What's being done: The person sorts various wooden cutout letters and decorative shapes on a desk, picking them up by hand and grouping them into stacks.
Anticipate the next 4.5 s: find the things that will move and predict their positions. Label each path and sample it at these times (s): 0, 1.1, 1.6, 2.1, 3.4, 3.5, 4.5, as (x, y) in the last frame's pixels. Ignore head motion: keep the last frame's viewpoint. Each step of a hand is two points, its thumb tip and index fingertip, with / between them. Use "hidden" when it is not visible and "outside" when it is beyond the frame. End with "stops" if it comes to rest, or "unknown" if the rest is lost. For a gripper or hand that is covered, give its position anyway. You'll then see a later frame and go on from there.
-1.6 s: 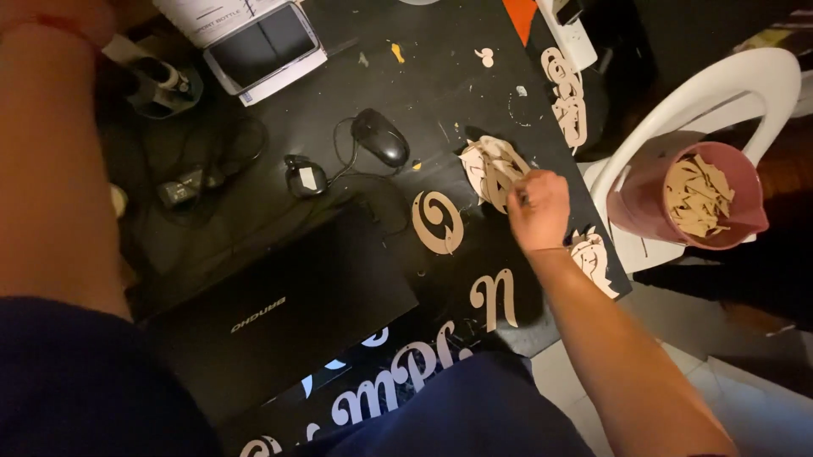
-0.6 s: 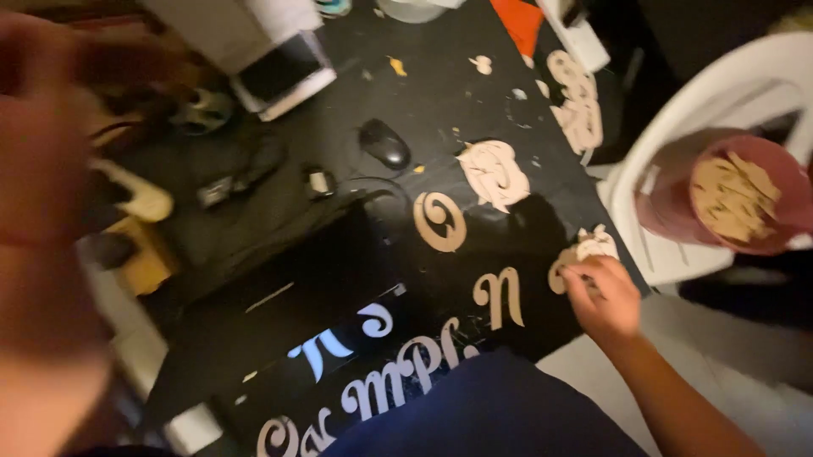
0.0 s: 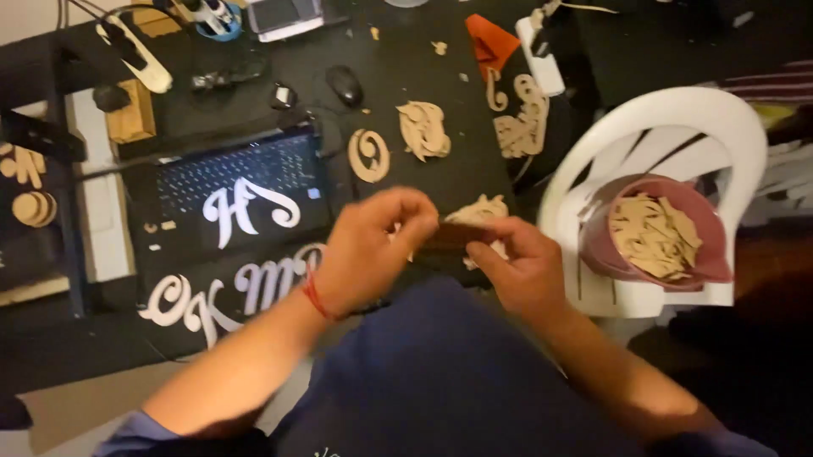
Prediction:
wooden letter H: (231, 212) (231, 212) (231, 212) (231, 212) (212, 208) (216, 204) (278, 249)
left hand: (428, 217)/(432, 222) (385, 370)/(380, 359) (342, 375)/(338, 367) (293, 369)/(287, 365) (239, 227)/(215, 224) (243, 215)/(217, 209) (289, 263)/(281, 261)

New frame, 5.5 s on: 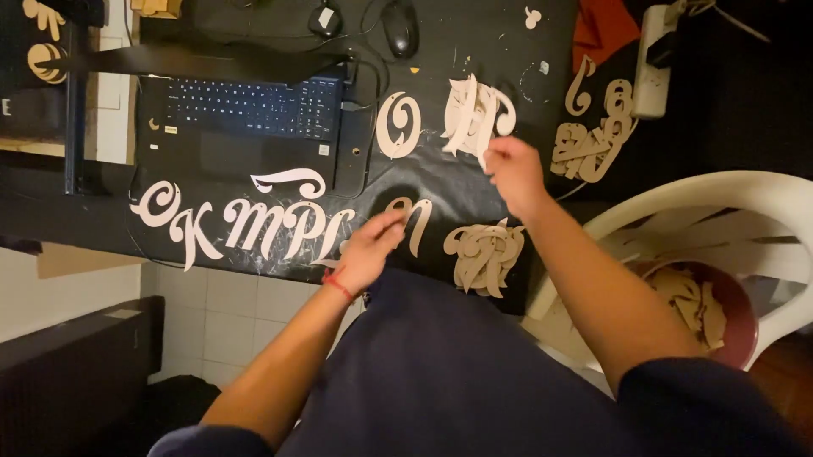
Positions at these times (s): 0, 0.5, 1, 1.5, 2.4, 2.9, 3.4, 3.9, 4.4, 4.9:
wooden letter J: (290, 180) (290, 180) (290, 180) (290, 180) (263, 218) (288, 248) (318, 284) (267, 277) (198, 325) (192, 340)
wooden letter I: (581, 86) (581, 86) (581, 86) (581, 86) (581, 86) (575, 75) (576, 83) (570, 149) (473, 109) (477, 111)
left hand: (398, 226)/(400, 211) (320, 301)/(321, 292) (283, 270)/(284, 261) (252, 229)/(252, 225) (227, 215)/(222, 212) unknown
right hand: (486, 156)/(484, 149) (487, 133)/(489, 125) (414, 242)/(417, 235) (406, 270)/(408, 261) (562, 171)/(562, 164) (561, 101)/(586, 94) (576, 111)/(596, 93) (579, 181)/(588, 162) (473, 151)/(466, 156) (468, 147)/(464, 154)

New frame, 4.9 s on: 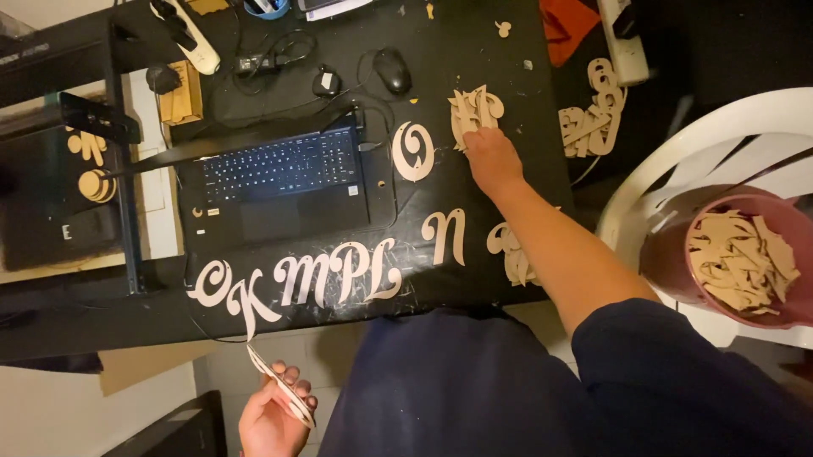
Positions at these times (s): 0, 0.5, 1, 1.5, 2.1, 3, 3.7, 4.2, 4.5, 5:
wooden letter J: (281, 386) (286, 385) (295, 382) (298, 379) (298, 379) (292, 378) (297, 374) (297, 370) stops
wooden letter I: (480, 114) (480, 113) (481, 114) (485, 121) (488, 124) (489, 123) (499, 115) (518, 109) (535, 114) (512, 116)
left hand: (274, 385)/(279, 369) (276, 388)/(282, 369) (285, 384)/(291, 367) (285, 381)/(294, 363) (284, 378)/(291, 362) (281, 379)/(288, 362) (283, 372)/(291, 355) (285, 368)/(292, 351) (286, 364)/(296, 347) (284, 361)/(292, 346)
right hand: (480, 148)/(479, 156) (480, 149)/(478, 155) (479, 153)/(479, 153) (506, 142)/(515, 151) (483, 150)/(494, 169) (495, 146)/(491, 150) (496, 145)/(497, 147) (519, 142)/(522, 143) (538, 147)/(545, 137) (510, 150)/(513, 148)

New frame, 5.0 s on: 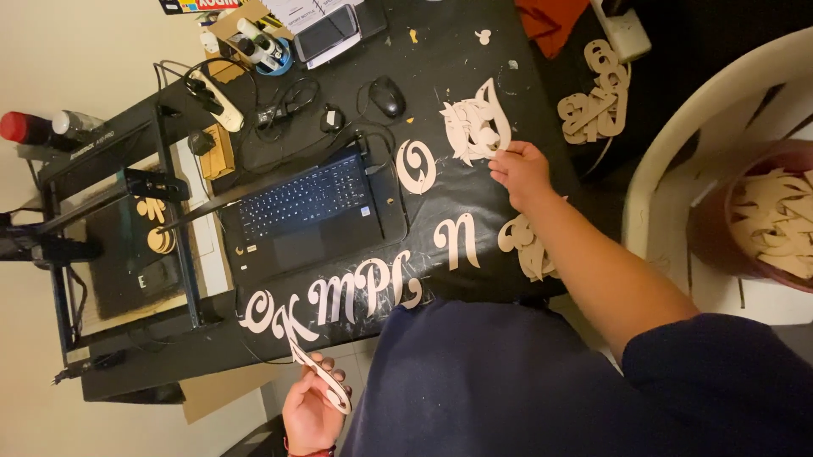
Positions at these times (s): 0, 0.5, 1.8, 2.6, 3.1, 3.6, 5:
wooden letter J: (321, 377) (320, 379) (320, 382) (314, 393) (317, 393) (320, 390) (402, 245)
wooden letter I: (497, 118) (486, 122) (524, 113) (464, 116) (468, 129) stops
left hand: (311, 375)/(317, 360) (310, 379)/(316, 364) (311, 381)/(316, 366) (306, 394)/(311, 378) (309, 393)/(314, 377) (312, 392)/(316, 376) (393, 275)/(400, 263)
right hand: (500, 151)/(504, 148) (489, 153)/(495, 152) (527, 144)/(532, 140) (483, 141)/(481, 146) (478, 156)/(479, 158) (479, 160)/(476, 162) (414, 284)/(417, 267)

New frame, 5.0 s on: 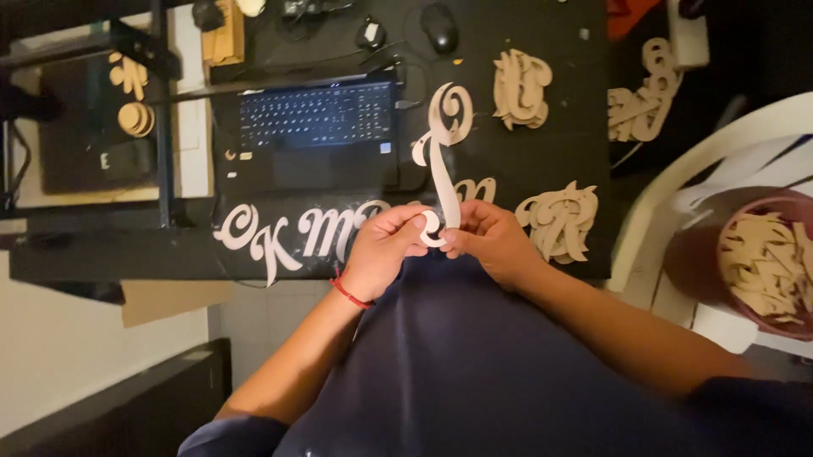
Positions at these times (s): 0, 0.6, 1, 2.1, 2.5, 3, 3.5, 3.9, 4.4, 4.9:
wooden letter J: (438, 190) (578, 96) (571, 96) (564, 97) (563, 99) (561, 106) (566, 101) (533, 79) (513, 87) (516, 89)
left hand: (421, 218)/(429, 209) (348, 304)/(348, 295) unknown
right hand: (442, 234)/(447, 217) (574, 125)/(574, 118) (574, 121)/(588, 102) (578, 118)/(582, 118) (581, 137)/(576, 125) (576, 141)/(579, 117) (572, 137)/(578, 108) (543, 116)/(550, 88) (525, 124)/(529, 95) (524, 128)/(526, 101)

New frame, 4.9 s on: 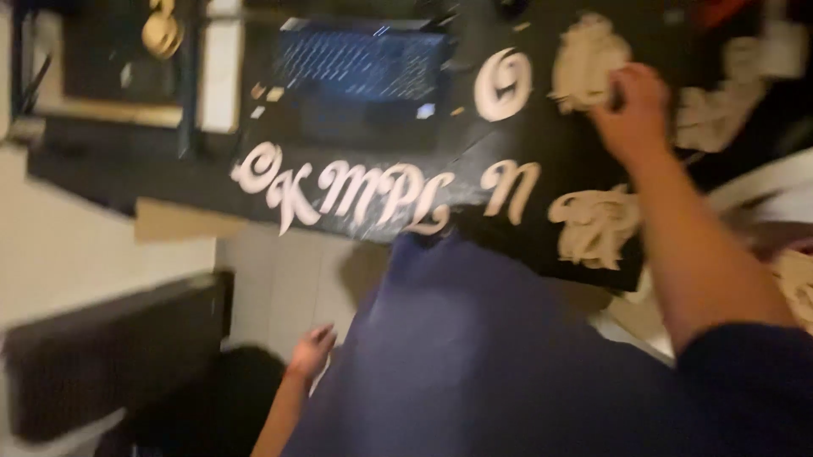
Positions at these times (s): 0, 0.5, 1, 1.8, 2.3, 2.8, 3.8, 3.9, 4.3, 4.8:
wooden letter K: (292, 197) (292, 197) (291, 208) (534, 149) (599, 56) (594, 61) (596, 60) (596, 62) (664, 7) (675, 12)
left hand: (334, 331)/(332, 326) (307, 255)/(317, 252) (295, 235)/(296, 237) (498, 194)/(493, 184) (366, 298)/(363, 308) (343, 347)/(343, 337) (351, 322)/(351, 313) (353, 320)/(353, 312) (346, 335)/(352, 327) (346, 321)/(347, 314)
right hand: (593, 111)/(605, 79) (529, 219)/(524, 199) (543, 264)/(539, 247) (560, 186)/(556, 184) (614, 97)/(607, 96) (615, 93)/(606, 96) (612, 103)/(616, 106) (611, 98)/(614, 106) (675, 68)/(679, 66) (675, 55)/(680, 59)

